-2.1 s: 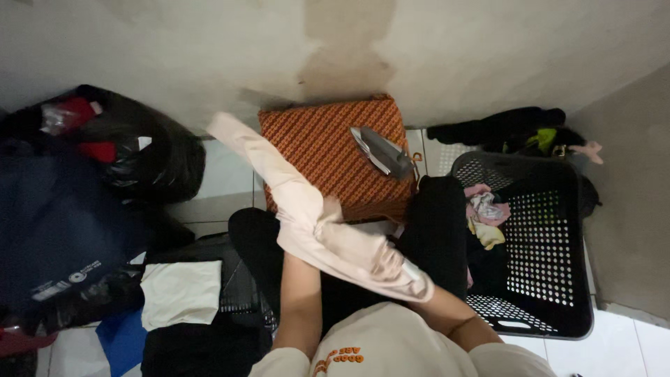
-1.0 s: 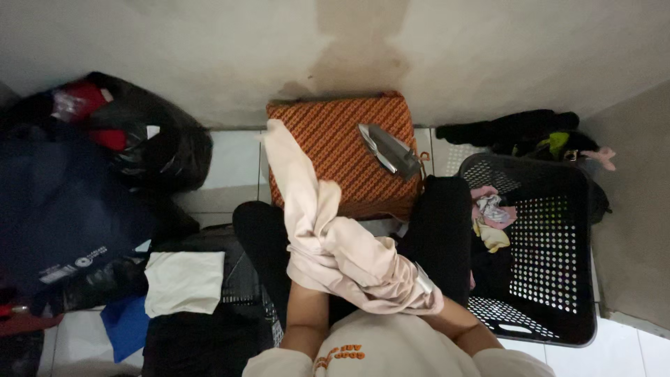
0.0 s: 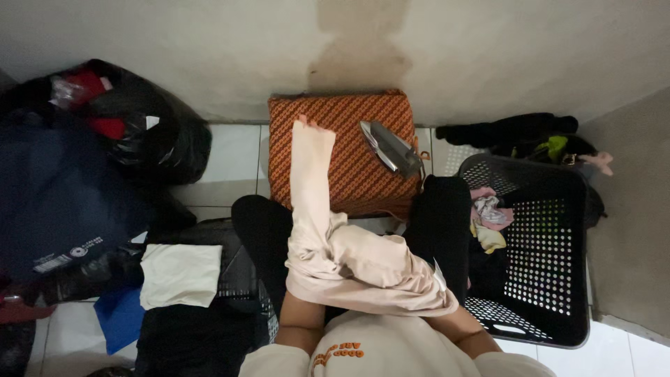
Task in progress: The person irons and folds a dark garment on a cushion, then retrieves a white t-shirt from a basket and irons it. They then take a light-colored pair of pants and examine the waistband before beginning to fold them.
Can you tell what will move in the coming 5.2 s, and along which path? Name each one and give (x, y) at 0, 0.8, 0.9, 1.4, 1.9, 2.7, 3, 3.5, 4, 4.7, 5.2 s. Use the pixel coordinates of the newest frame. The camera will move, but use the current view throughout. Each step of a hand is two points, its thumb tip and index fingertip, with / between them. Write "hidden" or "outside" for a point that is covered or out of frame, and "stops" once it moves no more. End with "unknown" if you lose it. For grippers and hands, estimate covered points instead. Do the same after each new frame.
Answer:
pale pink patterned garment: (351, 257) (410, 228) (411, 229) (417, 247) (406, 248) (417, 251) (397, 277) (380, 232) (369, 217) (348, 224) (362, 252)
left hand: (307, 148)/(301, 122) (405, 205)/(410, 202) (409, 212)/(413, 214) (407, 229)/(413, 227) (406, 220)/(402, 214) (402, 256)/(403, 243) (370, 218)/(373, 202) (355, 265)/(374, 242) (315, 250)/(344, 235) (144, 241)/(143, 247) (327, 259)/(328, 253)
right hand: (349, 272)/(336, 261) (402, 165)/(401, 148) (402, 166)/(401, 149) (412, 158)/(411, 143) (417, 149)/(416, 134) (451, 124)/(456, 119) (381, 163)/(374, 163) (474, 205)/(460, 203) (582, 152)/(610, 158) (551, 204)/(552, 203) (409, 242)/(411, 236)

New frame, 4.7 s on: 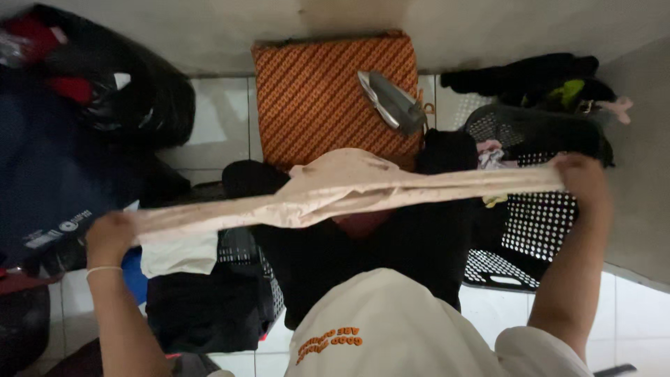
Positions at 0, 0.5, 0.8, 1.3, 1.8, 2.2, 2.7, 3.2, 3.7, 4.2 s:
pale pink patterned garment: (340, 191) (356, 220) (355, 219) (355, 213) (356, 213) (354, 214) (359, 212) (356, 208) (356, 201) (361, 195)
left hand: (124, 215)/(125, 221) (318, 230)/(320, 223) (322, 252)/(324, 236) (307, 226)/(309, 223) (324, 238)/(321, 220) (322, 237)/(321, 226) (327, 224)/(320, 210) (327, 223)/(323, 204) (327, 217)/(333, 209) (353, 216)/(352, 210)
right hand: (560, 162)/(562, 160) (405, 206)/(407, 200) (384, 230)/(394, 229) (393, 226)/(386, 219) (395, 223)/(383, 213) (386, 213)/(390, 205) (396, 217)/(389, 205) (386, 215)/(381, 203) (386, 204)/(386, 199) (379, 212)/(378, 204)

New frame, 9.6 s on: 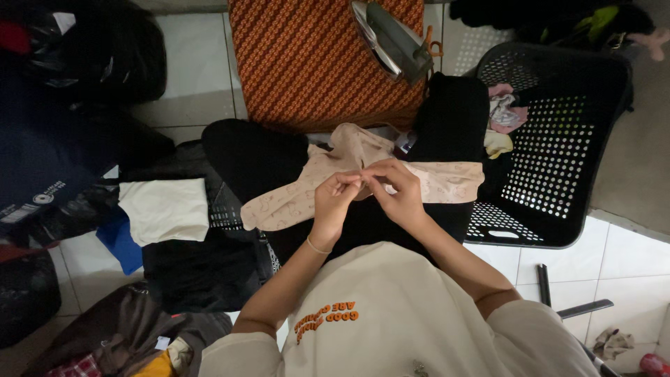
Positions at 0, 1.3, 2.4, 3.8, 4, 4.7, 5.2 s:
right hand: (368, 179)/(365, 172) (376, 175)/(373, 170) (374, 178)/(381, 168) (367, 185)/(362, 181) (367, 183)/(364, 178) (363, 180)/(364, 172) (364, 180)/(364, 172)

